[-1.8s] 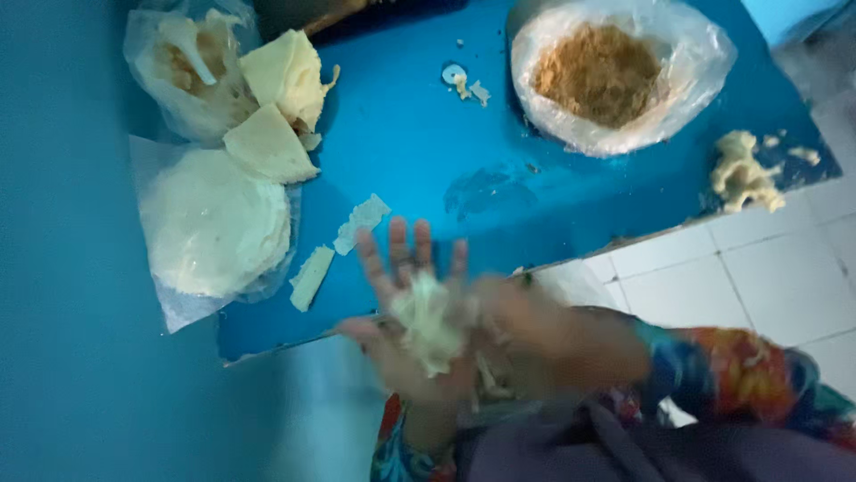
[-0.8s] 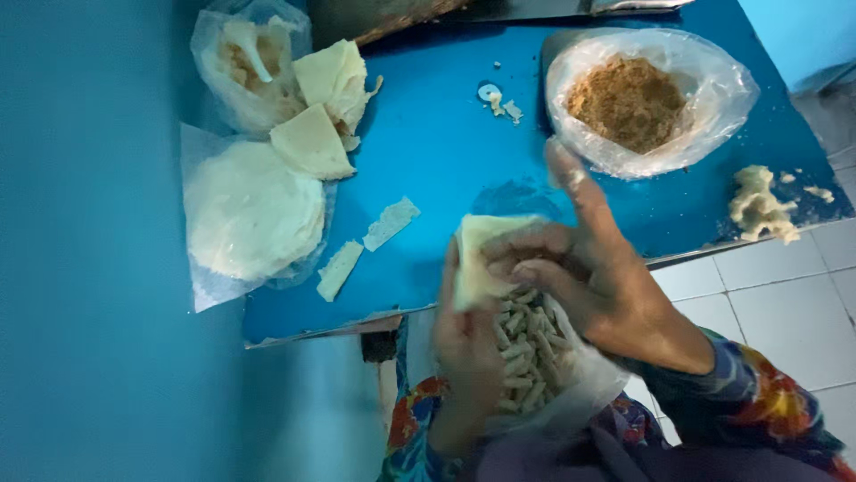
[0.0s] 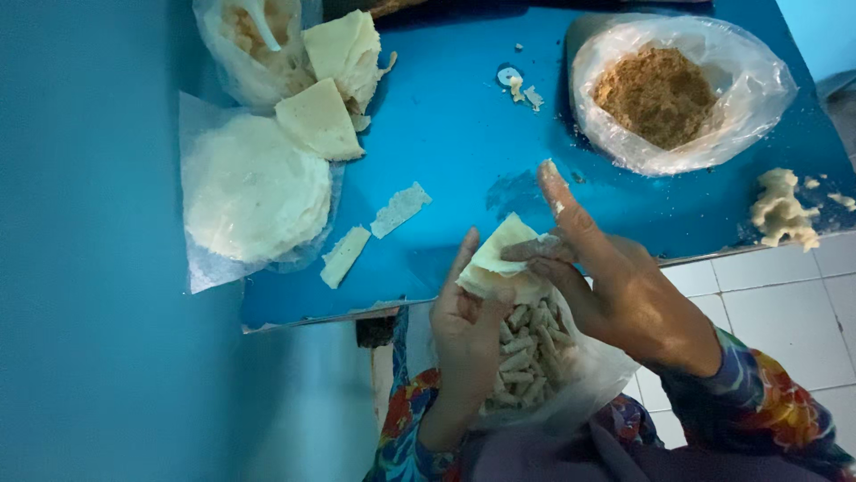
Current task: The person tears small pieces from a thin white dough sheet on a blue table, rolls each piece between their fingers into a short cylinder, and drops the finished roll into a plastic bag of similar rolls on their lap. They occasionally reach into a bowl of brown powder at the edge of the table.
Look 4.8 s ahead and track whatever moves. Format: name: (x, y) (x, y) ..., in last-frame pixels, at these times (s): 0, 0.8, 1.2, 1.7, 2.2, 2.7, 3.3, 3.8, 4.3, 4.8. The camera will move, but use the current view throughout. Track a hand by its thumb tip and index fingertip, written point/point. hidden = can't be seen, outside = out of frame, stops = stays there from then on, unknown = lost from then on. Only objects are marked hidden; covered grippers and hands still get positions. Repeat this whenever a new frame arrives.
stack of wedge-shaped dough sheets: (506, 261) (511, 272) (354, 222) (342, 231) stops
thin white dough wrapper: hidden hidden (624, 172) (526, 241) (581, 110) (573, 166) (570, 185) (530, 230) (530, 251) (527, 248)
left hand: (503, 283)/(472, 234) (508, 278)/(483, 242) (422, 251)/(366, 223) (520, 253)/(521, 242) (550, 91)/(566, 100) (542, 143)/(561, 131) (545, 160)/(559, 151) (504, 241)/(510, 244) (494, 269)/(508, 258) (496, 275)/(509, 254)
right hand: (536, 275)/(549, 167) (564, 237)/(579, 159) (634, 171)/(707, 99) (562, 249)/(566, 147) (606, 132)/(639, 59) (589, 156)/(581, 88) (582, 159)/(585, 87) (565, 242)/(562, 164) (561, 240)/(497, 227) (564, 211)/(518, 184)

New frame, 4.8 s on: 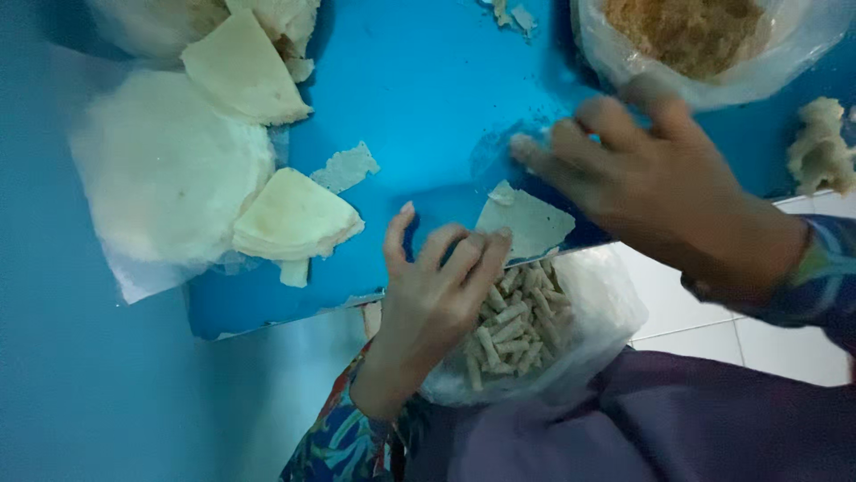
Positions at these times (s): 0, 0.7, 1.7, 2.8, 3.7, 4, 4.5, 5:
left hand: (488, 256)/(502, 231) (491, 262)/(504, 232) (482, 263)/(504, 245) (483, 262)/(499, 253) (477, 265)/(494, 259) (482, 269)/(485, 260) (490, 267)/(494, 254) (514, 275)/(509, 256)
right hand: (567, 172)/(509, 144) (587, 161)/(514, 167) (600, 205)/(529, 208) (709, 19)/outside (582, 168)/(572, 112) (536, 256)/(503, 230) (574, 228)/(564, 178) (567, 242)/(545, 184)

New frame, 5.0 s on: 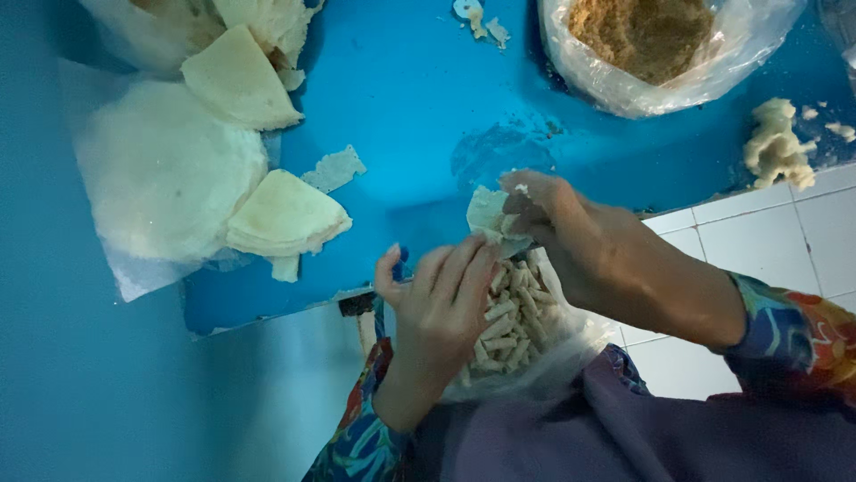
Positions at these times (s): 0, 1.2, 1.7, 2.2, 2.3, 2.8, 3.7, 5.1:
thin white dough wrapper: (495, 222) (489, 208) (484, 206) (469, 199) hidden hidden hidden hidden
thin white dough wrapper: hidden hidden hidden hidden hidden hidden (415, 159) (454, 198)
left hand: (494, 267)/(488, 248) (473, 213)/(472, 214) (486, 244)/(474, 218) (308, 207)/(261, 174) (291, 213)/(255, 187) (267, 191)/(260, 173) (235, 204)/(217, 179) (459, 241)/(448, 212)
right hand: (540, 234)/(516, 178) (510, 207)/(468, 140) (516, 227)/(486, 191) (494, 211)/(442, 146) (512, 235)/(441, 170) (341, 251)/(308, 151) (446, 165)/(439, 77) (488, 208)/(510, 129)

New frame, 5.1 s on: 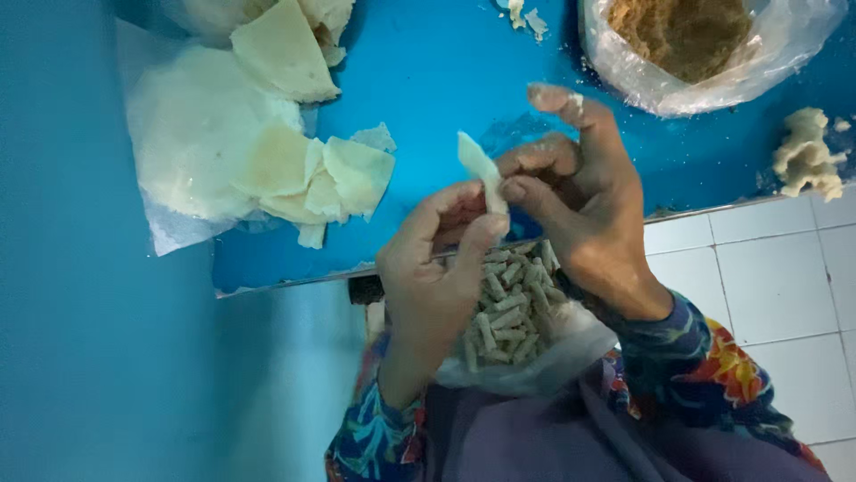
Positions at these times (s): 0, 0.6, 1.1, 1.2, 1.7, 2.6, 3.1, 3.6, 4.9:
thin white dough wrapper: (483, 174) (481, 171) (503, 226) (513, 224) (519, 191) (553, 150) (518, 203) (519, 210) (519, 210)
thin white dough wrapper: hidden hidden hidden (444, 213) (331, 187) stops
left hand: (484, 216)/(476, 188) (475, 206)/(475, 176) (465, 199)/(459, 194) (419, 192)/(416, 192) (498, 219)/(474, 177) (517, 169)/(517, 153) (475, 234)/(496, 219) (494, 240)/(505, 222) (493, 251)/(494, 233)
right hand: (514, 187)/(545, 109) (505, 213)/(524, 129) (530, 223)/(506, 161) (550, 221)/(518, 160) (555, 176)/(517, 109) (568, 155)/(560, 51) (774, 180)/(798, 135) (774, 203)/(785, 137) unknown

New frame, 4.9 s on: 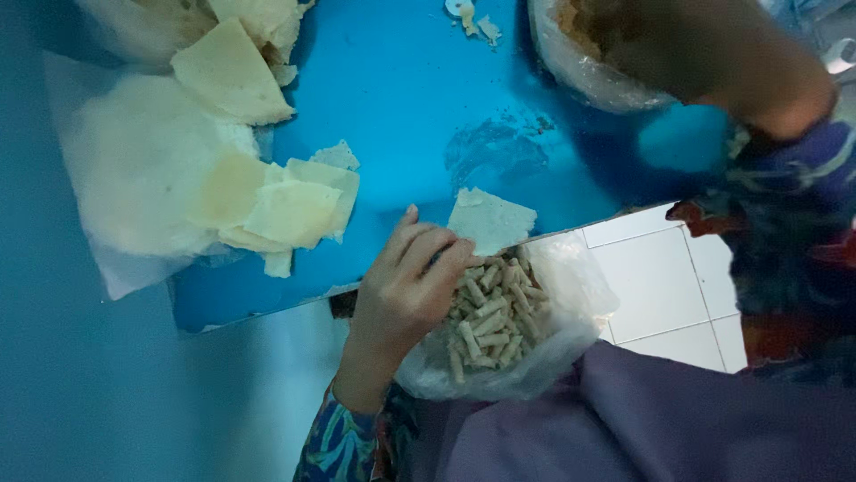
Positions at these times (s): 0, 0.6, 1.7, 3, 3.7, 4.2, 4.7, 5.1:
thin white dough wrapper: (491, 221) (491, 221) (488, 219) (472, 209) (465, 198) hidden hidden hidden
thin white dough wrapper: (294, 213) (294, 213) (294, 213) (294, 213) (294, 213) (298, 212) (441, 222) (439, 257)
left hand: (469, 261)/(468, 244) (462, 263)/(465, 253) (469, 267)/(472, 248) (462, 218)/(462, 218) (467, 225)/(441, 177) (277, 217)/(266, 212) (421, 208)/(425, 200) (476, 230)/(490, 209)

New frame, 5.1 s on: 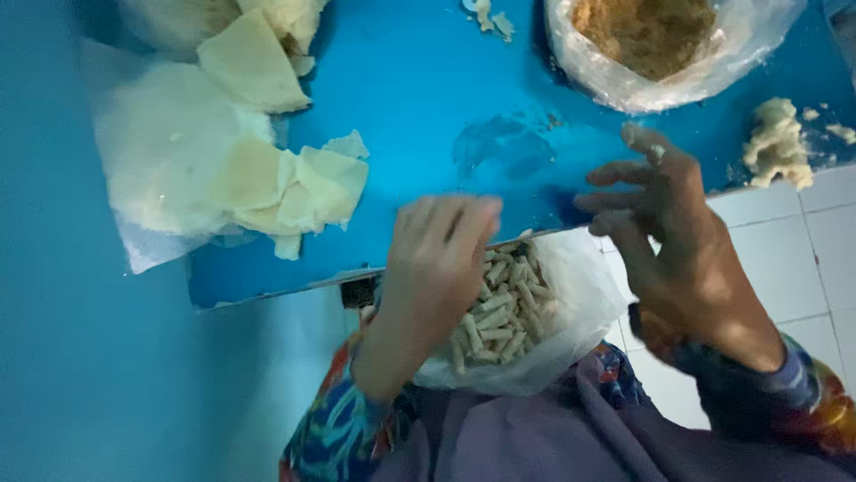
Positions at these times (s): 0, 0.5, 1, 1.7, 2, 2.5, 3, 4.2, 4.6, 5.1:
thin white dough wrapper: (444, 248) (443, 269) (479, 286) (501, 185) (505, 179) (494, 173) (507, 216) (492, 191) stops
left hand: (479, 223)/(493, 203) (438, 285)/(428, 269) (483, 294)/(473, 292) (477, 191)/(469, 197) (499, 185)/(493, 166) (476, 197)/(471, 144) (487, 190)/(483, 171) (466, 208)/(480, 194) (479, 228)/(491, 206) (491, 215)/(494, 199)
right hand: (605, 223)/(622, 134) (593, 226)/(606, 166) (500, 310)/(470, 207) (530, 170)/(511, 76) (519, 151)/(500, 66) (510, 188)/(487, 101) (496, 234)/(485, 112) (576, 179)/(533, 160) (555, 185)/(483, 165) unknown

